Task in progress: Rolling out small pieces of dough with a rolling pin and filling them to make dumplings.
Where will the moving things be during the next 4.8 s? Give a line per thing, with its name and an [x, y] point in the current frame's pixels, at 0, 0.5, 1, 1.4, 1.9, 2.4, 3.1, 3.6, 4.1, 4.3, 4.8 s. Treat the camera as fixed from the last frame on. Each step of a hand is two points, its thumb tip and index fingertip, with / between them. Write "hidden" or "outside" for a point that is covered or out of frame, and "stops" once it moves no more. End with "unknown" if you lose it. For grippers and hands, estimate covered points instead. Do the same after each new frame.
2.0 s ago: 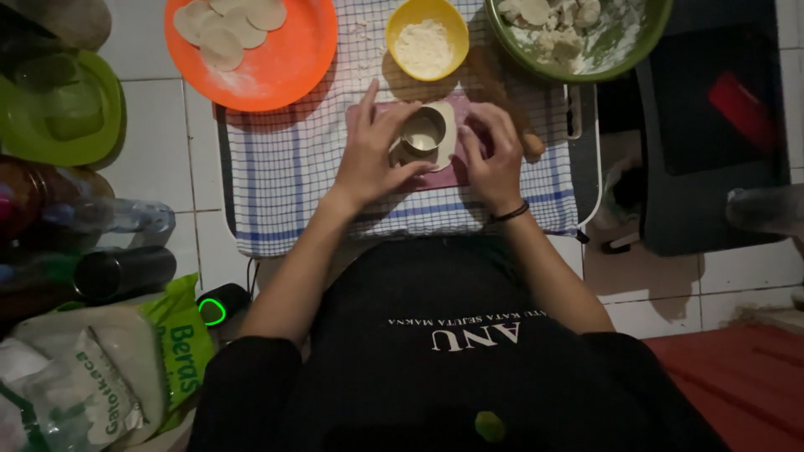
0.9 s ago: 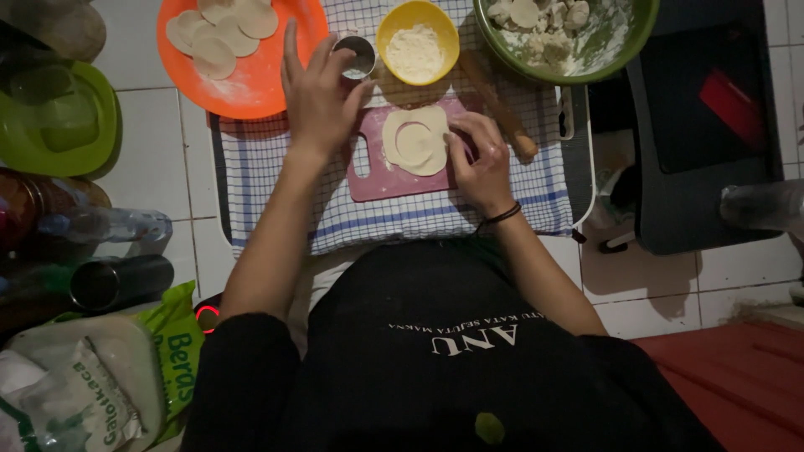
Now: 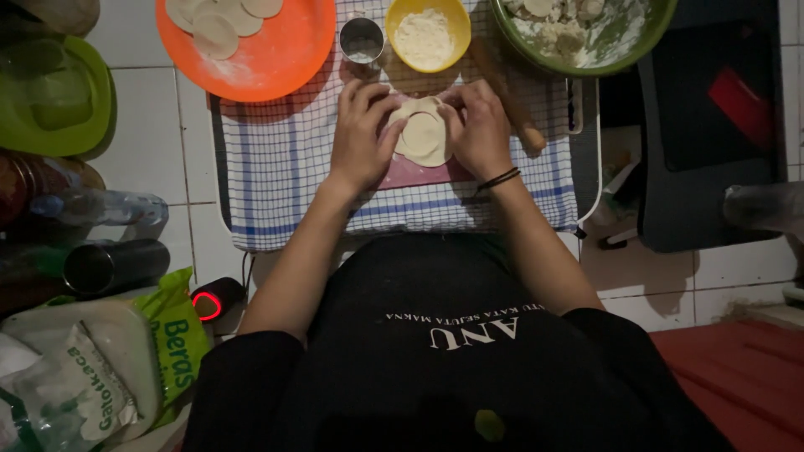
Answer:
round dough wrapper: [422, 134] [427, 132] [423, 133] [422, 132] [423, 131] [401, 123] [204, 26] [210, 22] stops
dough sheet scrap: [431, 158] [431, 157] [428, 160] [425, 160] [411, 165] [411, 165] [411, 165] [411, 165] [411, 165] [411, 165] [403, 155]
left hand: [401, 123]/[400, 104] [412, 141]/[402, 137] [423, 143]/[411, 120] [426, 147]/[421, 110] [422, 142]/[428, 120] [404, 134]/[401, 95] [177, 13]/[174, 4] outside [331, 115]/[320, 95] [355, 133]/[339, 103] [374, 132]/[364, 128]
right hand: [443, 108]/[444, 102] [461, 168]/[457, 161] [440, 141]/[449, 129] [428, 146]/[437, 133] [426, 147]/[426, 126] [411, 125]/[412, 111] [215, 18]/[214, 10] [210, 3]/outside [397, 88]/[398, 80] [415, 103]/[421, 90] [412, 142]/[425, 128]

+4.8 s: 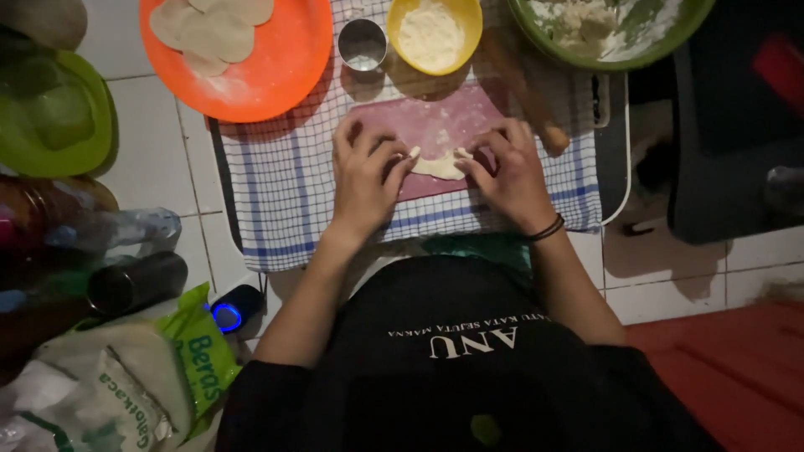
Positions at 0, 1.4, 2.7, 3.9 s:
dough sheet scrap: [438, 166] [432, 158] [434, 164] [439, 141]
left hand: [419, 158]/[408, 154] [433, 160]/[426, 155] [439, 164]/[438, 168] [442, 162]/[440, 155]
right hand: [457, 163]/[471, 149] [470, 174]/[478, 140] [449, 169]/[443, 166] [448, 158]/[455, 128]

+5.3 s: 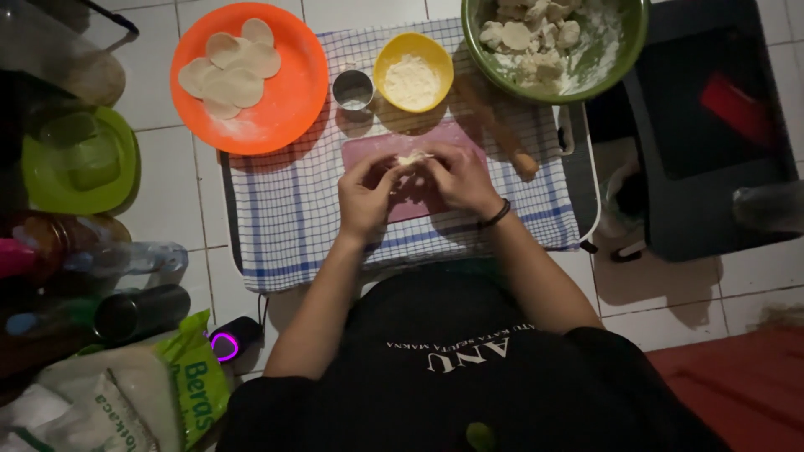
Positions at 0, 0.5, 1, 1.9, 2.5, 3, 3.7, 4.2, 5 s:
dough sheet scrap: [410, 162] [408, 159] [407, 156] [408, 156] [413, 162] [414, 172] [443, 160] [430, 165] [430, 165]
left hand: [404, 165]/[396, 155] [413, 167]/[406, 155] [397, 155]/[395, 159] [399, 151]/[397, 152] [409, 176]/[410, 173] [417, 165]/[417, 173] [464, 117]/[470, 97] [538, 20]/[540, 10] [528, 72]/[526, 71]
right hand: [423, 163]/[415, 158] [419, 157]/[404, 153] [416, 159]/[408, 151] [419, 146]/[413, 148] [417, 159]/[417, 159] [419, 149]/[423, 145] [566, 45]/[571, 50] [569, 44]/[574, 40] [560, 84]/[557, 74]

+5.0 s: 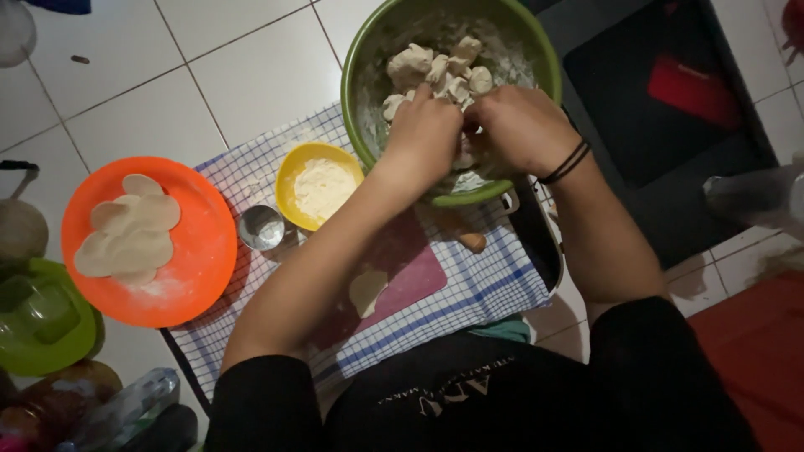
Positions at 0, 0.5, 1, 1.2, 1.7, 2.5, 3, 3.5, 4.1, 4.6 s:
dough sheet scrap: [367, 291] [367, 291] [367, 291] [367, 291] [367, 291] [340, 304] [344, 275] [343, 274] [361, 248] [347, 268]
small pinch of dough: hidden hidden [488, 106] [462, 160] [344, 287] [340, 295] [338, 288] [338, 286] hidden hidden
left hand: [448, 139]/[446, 136] [448, 140]/[441, 138] [450, 153]/[458, 125] [423, 175]/[421, 173] [337, 322]/[331, 277] [342, 326]/[336, 285] [331, 292]/[327, 285] [322, 295]/[325, 288] [319, 289]/[320, 283] [306, 284]/[313, 278]
right hand: [487, 149]/[482, 135] [486, 141]/[473, 132] [495, 108]/[481, 88] [469, 163]/[475, 143] [353, 296]/[343, 311] [351, 296]/[345, 272] [338, 290]/[345, 276] [345, 268]/[330, 270] [341, 270]/[343, 250] [334, 275]/[324, 264]

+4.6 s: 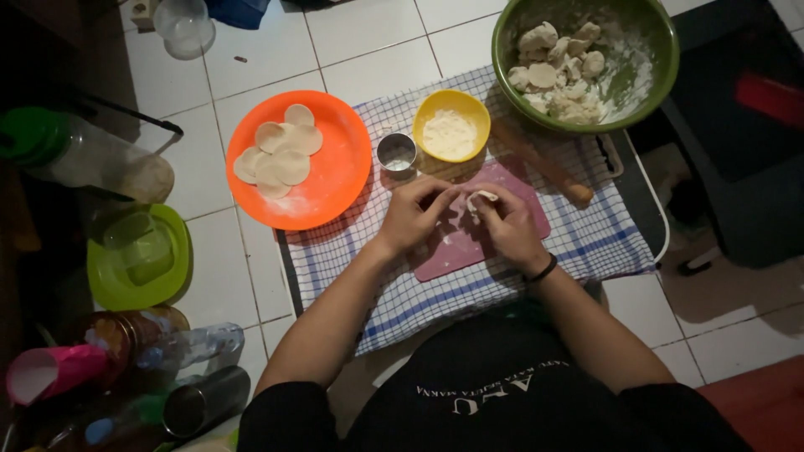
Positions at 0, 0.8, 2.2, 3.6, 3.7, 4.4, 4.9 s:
left hand: [456, 193]/[459, 193] [467, 214]/[463, 204] [456, 191]/[459, 194] [449, 185]/[454, 187] stops
right hand: [472, 199]/[465, 189] [469, 205]/[470, 188] [486, 186]/[468, 178] [483, 186]/[470, 173] [470, 194]/[473, 176] [487, 192]/[472, 185] [486, 188]/[474, 184]

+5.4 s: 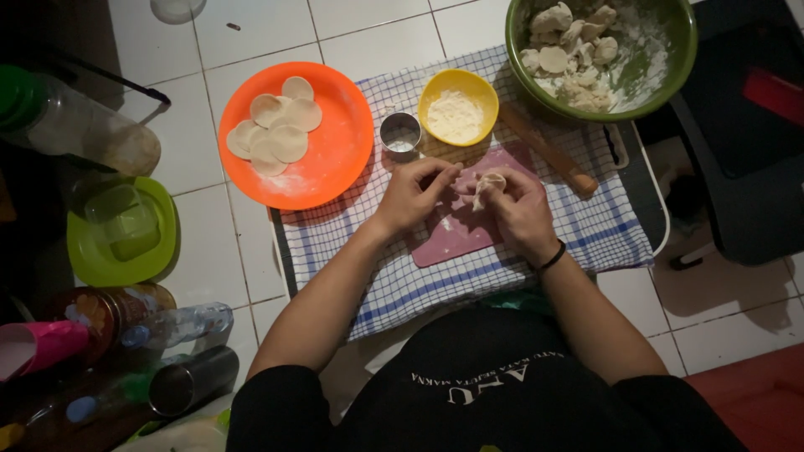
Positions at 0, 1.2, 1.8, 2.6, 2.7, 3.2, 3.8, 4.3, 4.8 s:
right hand: [479, 185]/[476, 175] [487, 176]/[485, 152] [505, 161]/[486, 161] [493, 172]/[487, 156] [490, 175]/[488, 155] [484, 178]/[479, 160] [488, 178]/[483, 149] [490, 178]/[479, 162] [462, 197]/[465, 182]

